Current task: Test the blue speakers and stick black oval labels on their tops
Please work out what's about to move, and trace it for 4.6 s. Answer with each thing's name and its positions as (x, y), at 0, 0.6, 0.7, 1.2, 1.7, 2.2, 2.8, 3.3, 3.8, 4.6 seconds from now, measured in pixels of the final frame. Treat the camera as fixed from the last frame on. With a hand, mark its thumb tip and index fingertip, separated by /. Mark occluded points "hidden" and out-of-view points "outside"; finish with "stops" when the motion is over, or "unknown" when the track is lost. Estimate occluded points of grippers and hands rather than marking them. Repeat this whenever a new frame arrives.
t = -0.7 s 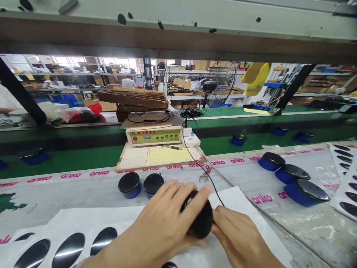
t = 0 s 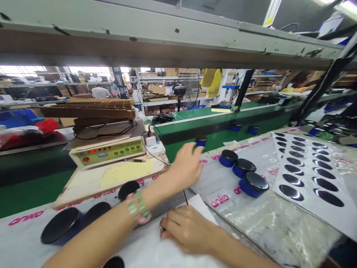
blue speaker with black top: (228, 158) (179, 164) (157, 181) (127, 210) (142, 210) (148, 213) (115, 199) (142, 189) stops
blue speaker with black top: (201, 141) (201, 141) (201, 141) (201, 141) (201, 141) (201, 141) (201, 141) (201, 141) (192, 140) (126, 222)
thin black cable: (185, 195) (182, 184) (176, 187) (145, 189) (125, 179) (129, 179) (152, 183) (169, 182) (172, 188) (152, 184)
left hand: (202, 166)/(200, 148) (184, 155)/(187, 150) (153, 174)/(169, 165) (126, 241)/(116, 188) (122, 243)/(142, 239) (128, 237)/(147, 246) (121, 209)/(114, 183) (151, 183)/(149, 165) (196, 135)/(194, 133) (127, 221)/(135, 192)
right hand: (161, 233)/(164, 227) (190, 208)/(178, 206) (185, 209)/(176, 212) (146, 234)/(142, 240) (151, 221)/(135, 216) (156, 222)/(138, 224) (165, 214)/(157, 210) (170, 227)/(165, 222) (175, 244)/(174, 252) (154, 227)/(160, 247)

